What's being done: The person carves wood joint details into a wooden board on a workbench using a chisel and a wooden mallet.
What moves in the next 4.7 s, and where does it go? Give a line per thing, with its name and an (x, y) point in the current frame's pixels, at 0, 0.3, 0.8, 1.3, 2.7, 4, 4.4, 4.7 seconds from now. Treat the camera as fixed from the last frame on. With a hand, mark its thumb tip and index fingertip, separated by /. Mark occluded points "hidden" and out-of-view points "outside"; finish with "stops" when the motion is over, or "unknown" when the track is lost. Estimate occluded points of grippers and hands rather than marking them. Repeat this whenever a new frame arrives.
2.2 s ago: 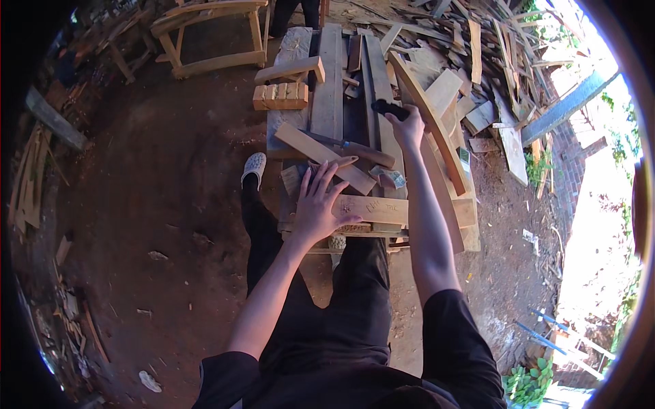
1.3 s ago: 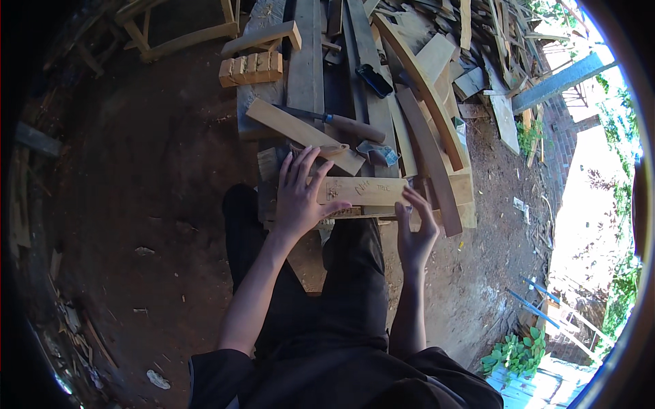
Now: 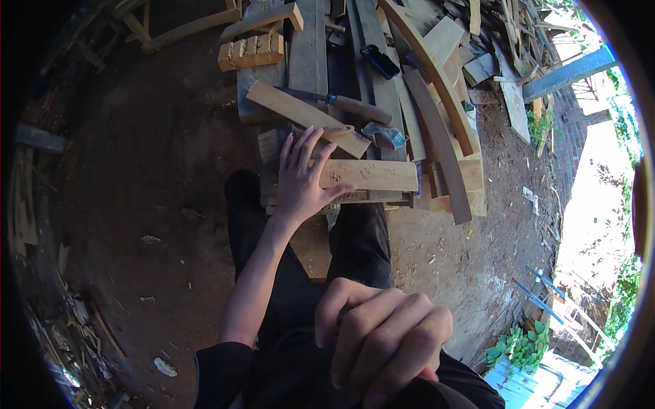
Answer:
small wooden-handled brush: (334, 133) (334, 133) (367, 170) (367, 190) (412, 177) (391, 202) (398, 181) (366, 186)
light wooden board with handwriting: (363, 175) (363, 175) (363, 175) (359, 176) (343, 174) (347, 174) (353, 179) (363, 174)
left hand: (354, 189)/(333, 145) (330, 160)/(322, 135) (334, 177)/(351, 162) (342, 194)/(326, 154) (327, 191)/(314, 160) (326, 192)/(316, 155) (325, 182)/(314, 157) (334, 159)/(328, 134)
right hand: (446, 394)/(376, 392) (394, 276)/(346, 260) (374, 205)/(374, 193) (379, 194)/(382, 190) (390, 194)/(401, 193) (390, 198)/(397, 196) (398, 187)/(398, 190) (367, 192)/(372, 192)

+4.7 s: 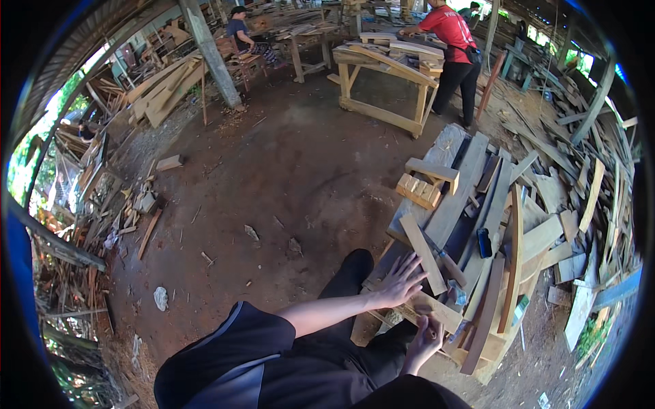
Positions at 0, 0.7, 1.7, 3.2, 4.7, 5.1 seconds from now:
small wooden-handled brush: (427, 315) (457, 320) (440, 322) (421, 317) (452, 337) (450, 330)
right hand: (425, 319)/(427, 321) (454, 320)/(453, 322) (445, 320)/(441, 322) (422, 320)/(427, 318) (462, 333)/(463, 334) (459, 328)/(460, 329)

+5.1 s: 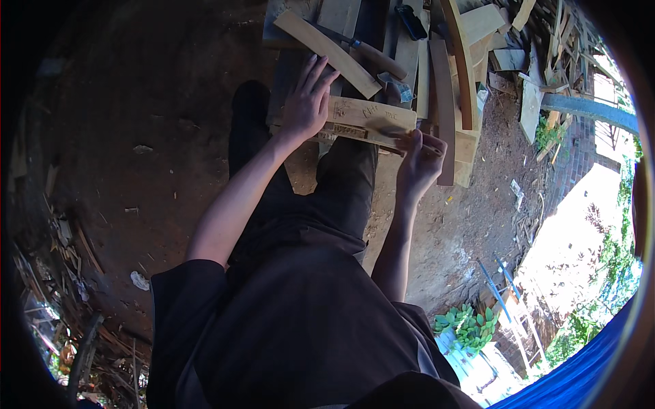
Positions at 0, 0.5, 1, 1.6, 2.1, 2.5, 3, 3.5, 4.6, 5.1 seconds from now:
small wooden-handled brush: (403, 137) (417, 123) (409, 123) (395, 121) (396, 122) (415, 119) (408, 132) (417, 122) (417, 124) (415, 117)
left hand: (327, 88)/(339, 71) (327, 87)/(338, 72) (325, 86)/(335, 73) (324, 86)/(334, 72) (322, 84)/(327, 68) (321, 84)/(329, 72) (325, 87)/(329, 76) (324, 86)/(326, 77) (341, 100)/(333, 82) (346, 125)/(337, 94)
right hand: (415, 133)/(416, 134) (429, 126)/(435, 125) (417, 127)/(420, 126) (398, 122)/(404, 122) (405, 126)/(409, 123) (416, 124)/(425, 124) (426, 133)/(427, 131) (418, 128)/(420, 126) (415, 130)/(419, 127) (421, 122)/(427, 119)

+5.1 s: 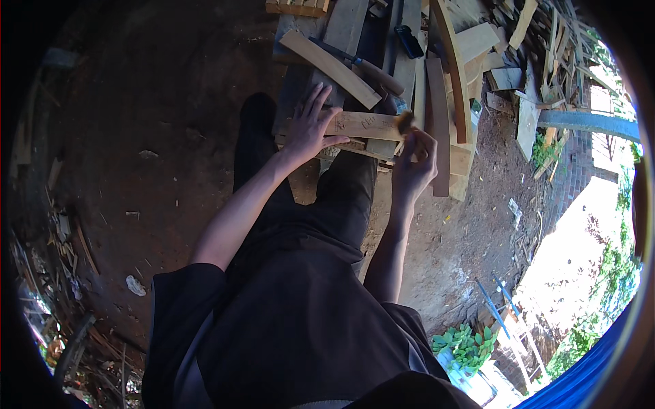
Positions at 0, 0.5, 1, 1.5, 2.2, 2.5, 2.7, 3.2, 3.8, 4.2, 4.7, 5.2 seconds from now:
small wooden-handled brush: (410, 130) (380, 133) (399, 123) (402, 117) (422, 128) (412, 135) (418, 136) (406, 132) (419, 120) (408, 126) (413, 123) (377, 130)
right hand: (417, 134)/(422, 132) (398, 128)/(395, 124) (410, 128)/(412, 124) (398, 123)/(402, 122) (427, 122)/(429, 126) (424, 124)/(421, 129) (433, 126)/(427, 133) (416, 125)/(416, 132) (419, 120)/(422, 118) (420, 122)/(418, 123) (413, 125)/(414, 125) (393, 126)/(395, 124)

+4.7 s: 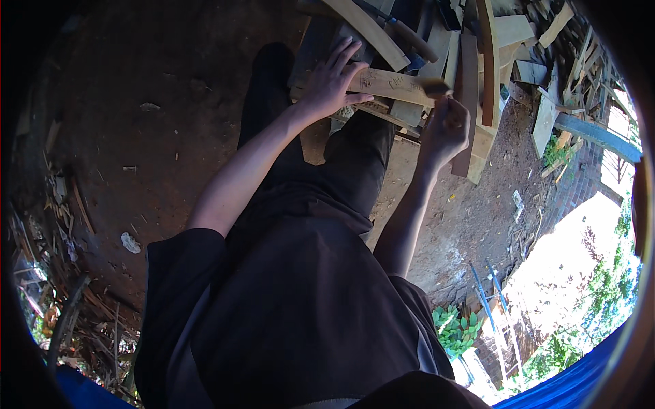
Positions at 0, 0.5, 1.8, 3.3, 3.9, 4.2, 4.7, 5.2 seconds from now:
small wooden-handled brush: (442, 95) (403, 95) (389, 102) (445, 102) (409, 91) (372, 98) (494, 136) (462, 74)
light wooden board with handwriting: (387, 84) (385, 83) (385, 83) (383, 73) (383, 73) (382, 71) (372, 83) (374, 84)
left hand: (371, 96)/(365, 65) (371, 97)/(365, 52) (366, 96)/(364, 53) (361, 91)/(359, 58) (360, 92)/(349, 46) (343, 86)/(329, 48) (333, 87)/(330, 58) (348, 91)/(345, 54)
right hand: (442, 97)/(443, 98) (421, 94)/(423, 93) (413, 96)/(411, 99) (420, 106)/(421, 105) (399, 94)/(401, 90) (356, 106)/(361, 97) (487, 145)/(488, 141) (463, 77)/(464, 74)

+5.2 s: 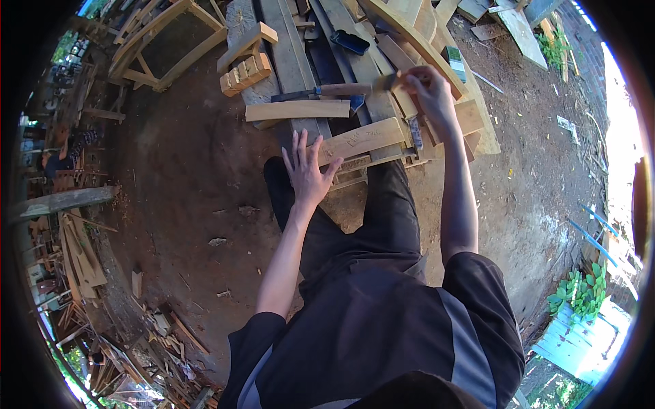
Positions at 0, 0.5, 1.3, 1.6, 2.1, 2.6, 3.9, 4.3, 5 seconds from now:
small wooden-handled brush: (397, 81) (395, 55) (413, 41) (431, 45) stops
light wooden board with handwriting: (356, 141) (357, 143) (362, 143) (362, 143) (363, 144) (364, 143) (361, 145) (364, 127) (370, 125)
wooden-handled chisel knife: (330, 90) (330, 90) (330, 90) (330, 90) (323, 93) (383, 85) (395, 94) (389, 75) (404, 63)
left hand: (342, 161)/(319, 136) (354, 160)/(337, 130) (355, 159)/(338, 131) (358, 160)/(341, 132) (361, 159)/(341, 133) (363, 158)/(340, 129) (356, 169)/(350, 154) (378, 125)/(360, 114) (355, 109)/(358, 88)
right hand: (409, 77)/(409, 73) (409, 47)/(411, 46) (416, 42)/(417, 41) (412, 68)/(416, 60) (337, 89)/(346, 80) (394, 90)/(400, 85) (401, 76)/(403, 70) (380, 56)/(386, 47) (372, 40)/(386, 45)

